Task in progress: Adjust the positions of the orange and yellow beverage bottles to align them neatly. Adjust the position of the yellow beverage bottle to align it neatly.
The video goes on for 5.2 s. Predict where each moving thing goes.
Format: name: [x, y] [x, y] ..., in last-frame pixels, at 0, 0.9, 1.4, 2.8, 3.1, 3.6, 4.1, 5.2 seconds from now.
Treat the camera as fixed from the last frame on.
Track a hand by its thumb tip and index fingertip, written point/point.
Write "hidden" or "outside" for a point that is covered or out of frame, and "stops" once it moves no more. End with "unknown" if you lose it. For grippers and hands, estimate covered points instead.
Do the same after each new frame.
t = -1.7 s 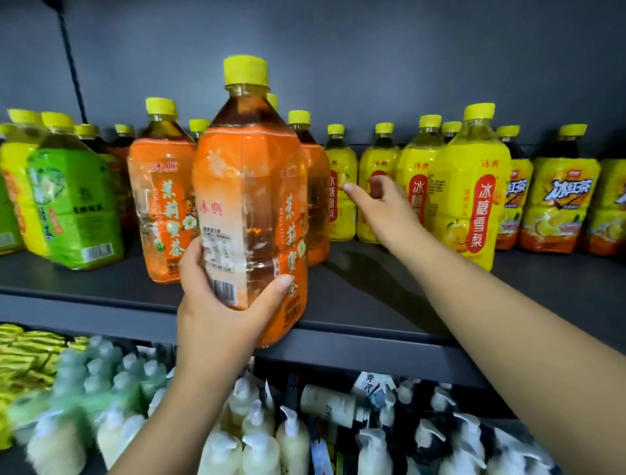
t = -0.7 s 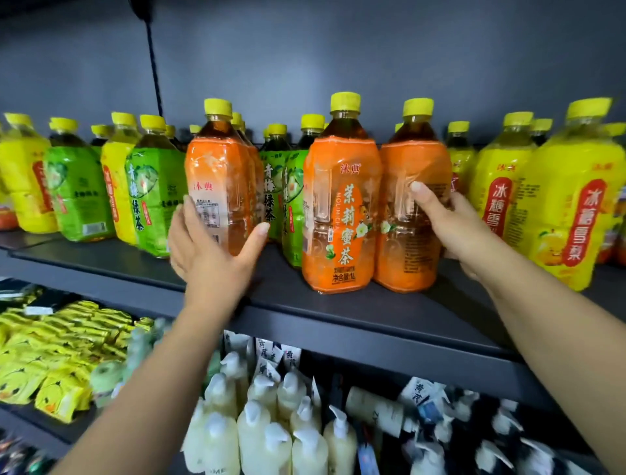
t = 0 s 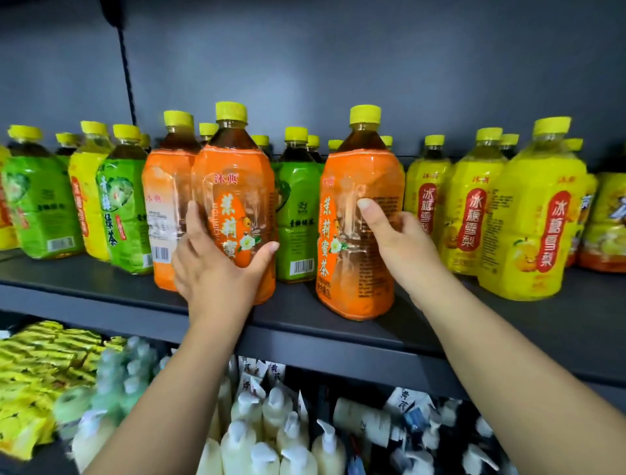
orange jasmine tea bottle: [234, 211] [213, 206] stops
orange jasmine tea bottle: [360, 223] [288, 216] [290, 201] hidden hidden [286, 215] stops
yellow pear drink bottle: [90, 194] [90, 194] [90, 194] [90, 194] [90, 194] [140, 202] [113, 204] outside
left hand: [273, 241]/[189, 200] [220, 217]/[172, 199] [156, 226]/[152, 207] outside outside outside outside outside
right hand: [362, 196]/[376, 204] [288, 194]/[314, 198] [225, 217]/[231, 184] [19, 283]/[61, 291] [13, 259]/[55, 274] [76, 145]/[120, 144] [44, 144]/[101, 134] outside

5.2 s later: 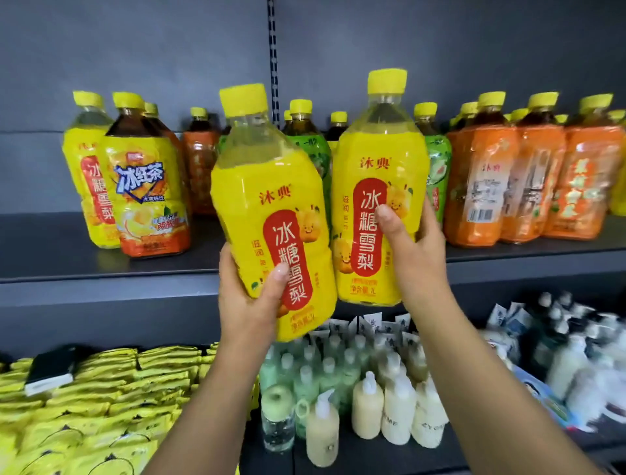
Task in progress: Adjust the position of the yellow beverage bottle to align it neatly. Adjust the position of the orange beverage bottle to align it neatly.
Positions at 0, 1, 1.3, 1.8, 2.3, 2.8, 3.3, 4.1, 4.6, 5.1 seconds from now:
orange jasmine tea bottle: [481, 176] [481, 176] [481, 176] [481, 176] [481, 176] [481, 176] [481, 176] [446, 184] [388, 187] [372, 177]
orange jasmine tea bottle: [585, 174] [585, 174] [585, 174] [585, 174] [585, 174] [585, 174] [585, 174] [573, 182] [528, 185] [443, 181]
yellow pear drink bottle: [274, 225] outside outside outside [586, 167] [592, 170] stops
yellow pear drink bottle: [378, 199] outside outside outside outside outside outside stops
left hand: [290, 268]/[261, 234] outside outside outside [608, 178]/[553, 176] outside/[613, 224] [621, 189]/[598, 184] [480, 202]/[424, 187] [429, 209]/[374, 191] [418, 190]/[382, 175]
right hand: [371, 201]/[404, 178] outside outside outside outside outside [625, 195]/[612, 166] [571, 195]/[592, 171] [526, 208]/[541, 172] [441, 199]/[458, 173]

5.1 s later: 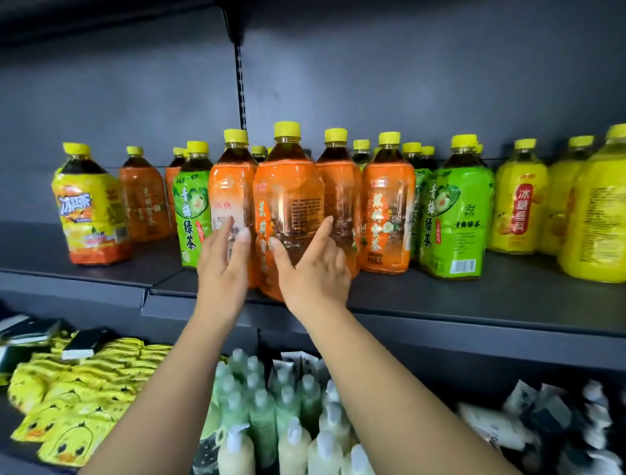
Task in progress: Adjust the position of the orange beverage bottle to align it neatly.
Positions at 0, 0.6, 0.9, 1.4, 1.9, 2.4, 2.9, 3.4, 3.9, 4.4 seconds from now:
orange jasmine tea bottle: [387, 209] [387, 209] [387, 209] [396, 203] [395, 217] [354, 218] [352, 215] stops
yellow pear drink bottle: hidden hidden hidden [366, 172] [366, 172] [366, 172] [364, 202] [356, 204] [365, 203] [392, 208]
green plum tea bottle: [458, 214] [458, 214] [454, 213] [472, 219] [500, 213] [506, 203] stops
left hand: [241, 226]/[226, 209] [290, 233]/[245, 213] [396, 233]/[373, 197] [424, 210]/[361, 192] [432, 221]/[358, 188] [384, 223]/[306, 196] [385, 228]/[300, 202] [381, 228]/[299, 202] [383, 224]/[300, 200] [385, 227]/[303, 205]
right hand: [272, 236]/[329, 209] [328, 239]/[339, 235] [431, 218]/[490, 202] [466, 228]/[485, 218] [478, 219]/[546, 192] [380, 198]/[362, 217] [359, 148]/[375, 150] [347, 140]/[360, 153] [369, 136]/[371, 149] [428, 149]/[418, 151]

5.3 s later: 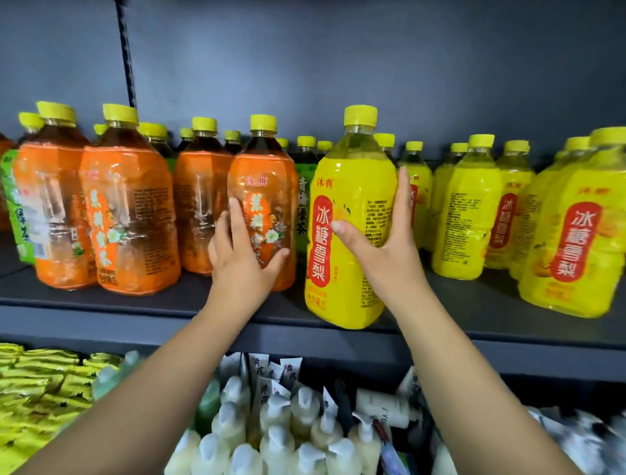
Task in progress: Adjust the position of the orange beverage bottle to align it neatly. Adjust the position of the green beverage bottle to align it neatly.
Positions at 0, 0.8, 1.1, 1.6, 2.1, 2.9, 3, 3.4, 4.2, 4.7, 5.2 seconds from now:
orange jasmine tea bottle: [54, 206] [54, 206] [54, 206] [54, 206] [54, 206] [15, 207] [16, 205] [32, 207] [108, 199] stops
orange jasmine tea bottle: [262, 209] [274, 213] [260, 209] [220, 209] [104, 185] stops
yellow pear drink bottle: [350, 227] [387, 217] stops
green plum tea bottle: hidden hidden [24, 198] [24, 198] [24, 198] hidden hidden hidden [52, 198] [10, 213] [33, 221]
green plum tea bottle: hidden hidden hidden [109, 181] [109, 181] [170, 204] [156, 204] [113, 212] [122, 211] [112, 211] [114, 221]
left hand: [284, 245]/[231, 194] [235, 243]/[225, 238] [145, 229]/[69, 203] [188, 243]/[140, 191] [148, 212]/[138, 179] [42, 216]/outside [37, 216]/outside [1, 206]/outside [59, 193]/outside [21, 229]/outside [14, 242]/[30, 210]
right hand: [328, 217]/[404, 157] [282, 225]/[310, 175] [219, 211]/[291, 165] [228, 216]/[284, 170] [153, 180]/[226, 140] [125, 129]/[164, 142] [108, 125]/[148, 133] [56, 147]/[83, 158] [73, 126]/[89, 149] [74, 123]/[90, 147] [93, 127]/[104, 143]

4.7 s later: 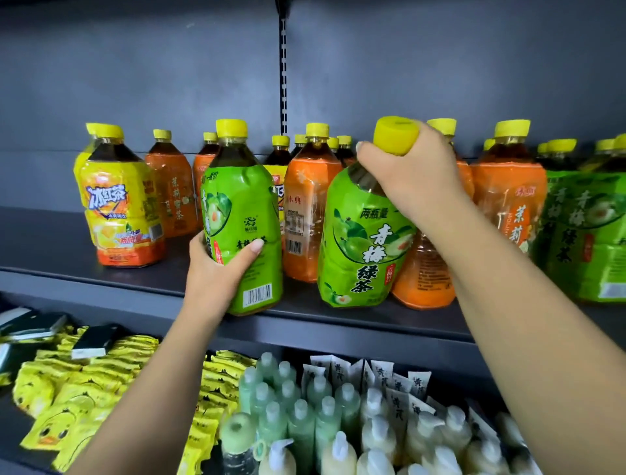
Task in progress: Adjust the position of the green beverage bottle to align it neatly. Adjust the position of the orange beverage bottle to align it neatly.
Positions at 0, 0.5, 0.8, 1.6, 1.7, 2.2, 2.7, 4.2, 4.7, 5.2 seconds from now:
orange jasmine tea bottle: [509, 206] [509, 206] [509, 206] [509, 206] [509, 206] [509, 206] [486, 222] [410, 228] stops
orange jasmine tea bottle: [432, 240] [432, 240] [432, 240] [432, 240] [432, 240] [432, 240] [367, 229] [226, 209] [218, 165] [218, 165]
green plum tea bottle: [241, 225] [296, 236] [372, 251] [593, 237] [590, 235] [608, 231] [608, 231] hidden hidden hidden
green plum tea bottle: [367, 225] [415, 241] [513, 255] [625, 253] [624, 252] outside stops
yellow iced black tea bottle: [277, 181] [277, 181] [277, 181] [277, 181] [277, 181] [277, 181] [277, 181] [277, 181] [277, 181] [307, 201]
left hand: [262, 242]/[221, 226] [322, 260]/[271, 223] [420, 294]/[327, 234] outside/[532, 227] outside/[526, 224] [477, 208]/[398, 180] [402, 246]/[342, 201] [241, 182]/[231, 162] [281, 113]/[286, 133] [297, 158]/[296, 157]
right hand: [356, 137]/[390, 162] [444, 141]/[475, 158] [604, 128]/outside outside outside [509, 182]/[564, 132] [454, 186]/[534, 148] [299, 139]/[321, 113] [316, 89]/[334, 107] [306, 144]/[331, 155]

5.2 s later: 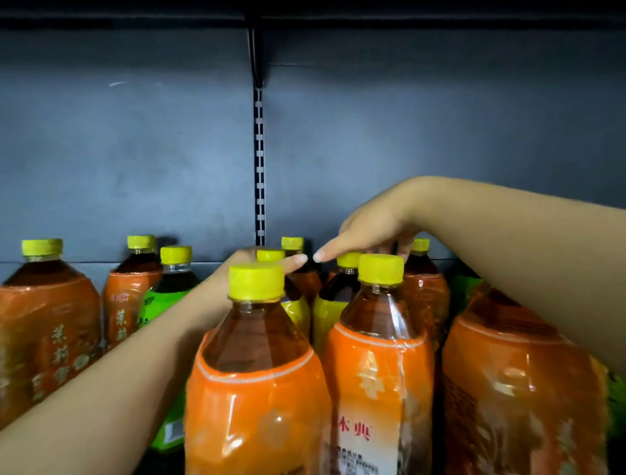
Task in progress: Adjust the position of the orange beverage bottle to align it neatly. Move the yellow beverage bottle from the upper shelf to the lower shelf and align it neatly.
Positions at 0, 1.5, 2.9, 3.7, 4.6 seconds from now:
yellow iced black tea bottle: [289, 313] hidden [77, 443] outside hidden

